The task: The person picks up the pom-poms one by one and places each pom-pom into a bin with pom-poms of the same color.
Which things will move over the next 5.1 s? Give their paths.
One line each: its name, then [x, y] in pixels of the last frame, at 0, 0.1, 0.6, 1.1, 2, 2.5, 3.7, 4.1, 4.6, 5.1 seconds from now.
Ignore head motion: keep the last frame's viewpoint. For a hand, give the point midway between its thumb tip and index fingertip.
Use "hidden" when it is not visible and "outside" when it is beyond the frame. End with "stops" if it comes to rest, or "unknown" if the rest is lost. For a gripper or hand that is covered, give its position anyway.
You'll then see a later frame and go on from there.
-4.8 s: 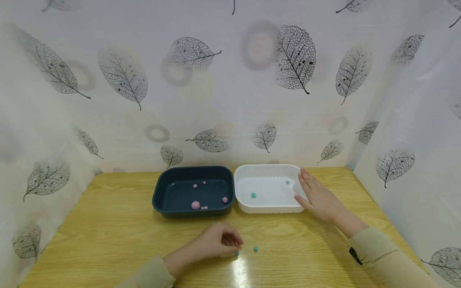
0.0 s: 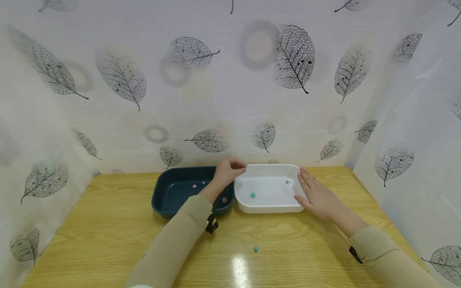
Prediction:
left hand: [245, 169] [246, 169] [246, 168] [246, 167] [248, 181] [252, 195] [259, 231] [260, 242] [258, 250] [258, 253]

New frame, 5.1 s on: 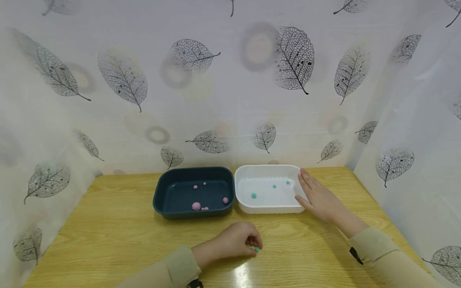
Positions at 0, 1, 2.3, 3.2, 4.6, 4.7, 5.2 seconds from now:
small teal pom-pom: [256, 250] [259, 247] [270, 222] hidden hidden hidden [242, 196]
left hand: [259, 253] [260, 250] [271, 223] [263, 190] [248, 171] stops

